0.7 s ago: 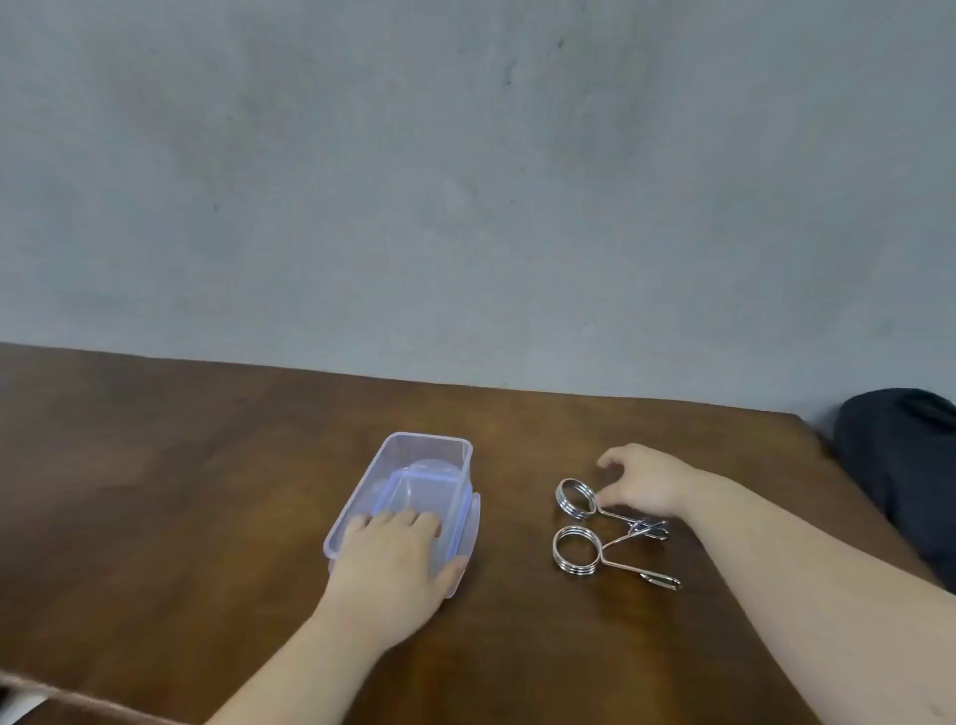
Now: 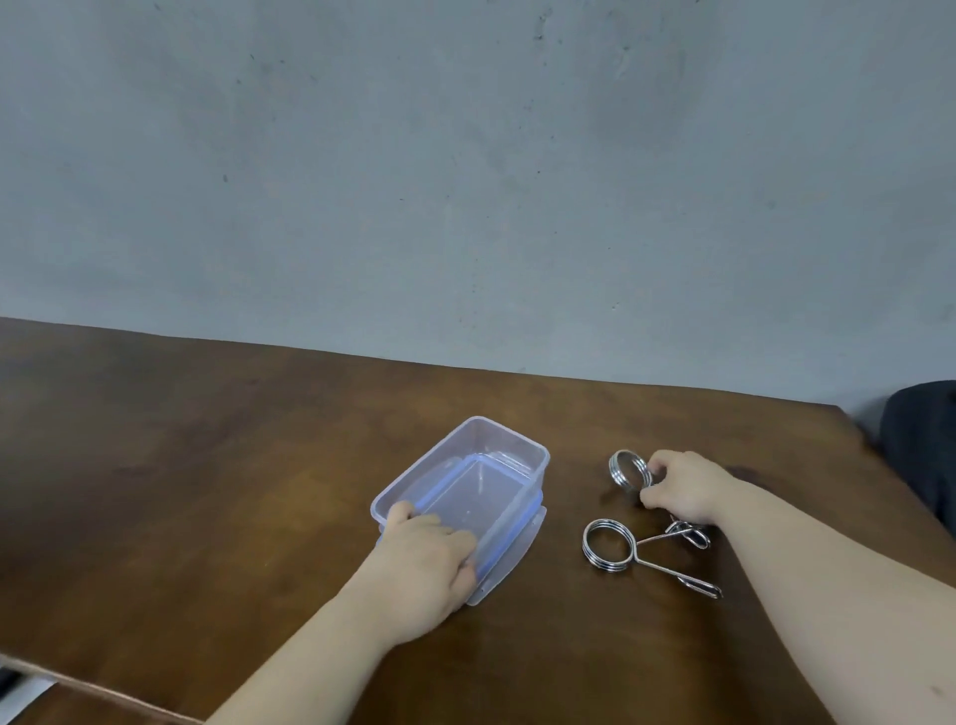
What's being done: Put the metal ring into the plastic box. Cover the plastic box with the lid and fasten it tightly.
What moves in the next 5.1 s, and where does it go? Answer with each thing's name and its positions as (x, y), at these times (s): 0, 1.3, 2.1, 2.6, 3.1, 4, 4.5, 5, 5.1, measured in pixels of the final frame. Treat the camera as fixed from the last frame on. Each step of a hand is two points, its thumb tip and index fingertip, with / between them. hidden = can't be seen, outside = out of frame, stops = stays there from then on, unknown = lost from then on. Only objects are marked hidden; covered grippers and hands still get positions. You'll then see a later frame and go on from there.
clear plastic box: (466, 490) (537, 511) (547, 516) (551, 517) (543, 514) (550, 514) (603, 455) (616, 468) (606, 479)
clear lid with blue rim: (478, 526) (541, 553) (546, 549) (550, 550) (542, 549) (545, 549) (560, 554) (535, 608) (532, 591)
metal spring ring clip: (645, 481) (525, 521) (548, 515) stops
metal spring ring clip: (632, 550) (632, 550) (690, 582) (638, 475) (533, 513) (582, 508) stops
left hand: (465, 551)/(442, 571) (476, 564)/(479, 566) (516, 568)/(502, 532) (511, 559)/(490, 522) (504, 562)/(483, 529) (508, 588)/(485, 500) (513, 621)/(508, 620) (438, 500)/(446, 520) (422, 476)/(436, 495)
right hand: (638, 499)/(648, 489) (528, 521)/(516, 484) (702, 616)/(697, 591) (652, 512)/(647, 487) (549, 530)/(543, 508) (568, 549)/(590, 556) (620, 487)/(648, 496) (637, 504)/(662, 507) (630, 518)/(645, 527)

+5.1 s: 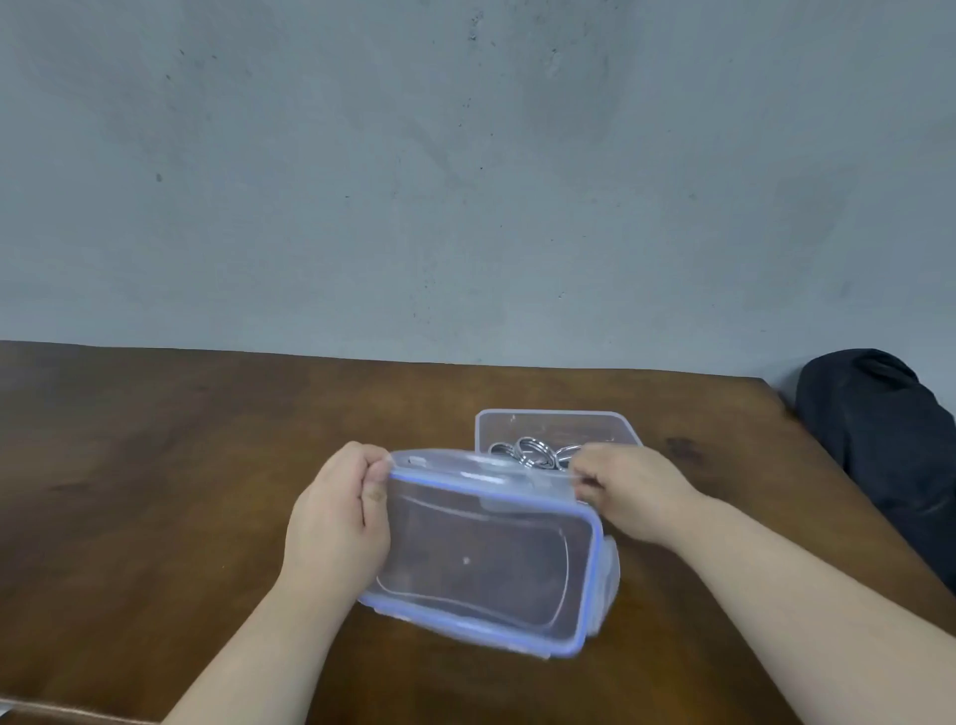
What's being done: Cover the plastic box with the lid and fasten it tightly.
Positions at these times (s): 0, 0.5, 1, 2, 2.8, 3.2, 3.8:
clear plastic box: (554, 453) (524, 494) (540, 491) (542, 503) (546, 501) stops
clear lid with blue rim: (484, 555) (496, 488) (539, 477) (543, 478) stops
left hand: (374, 456)/(390, 474) (380, 417)/(402, 439) (471, 414)/(479, 423) (471, 440)/(488, 422) (482, 445)/(486, 435) (485, 442)/(485, 422) (519, 544)/(529, 432)
right hand: (577, 487)/(590, 493) (560, 519)/(549, 527) (606, 436)/(615, 460) (602, 444)/(596, 432) (604, 451)/(586, 441) (615, 471)/(606, 438) (575, 534)/(562, 426)

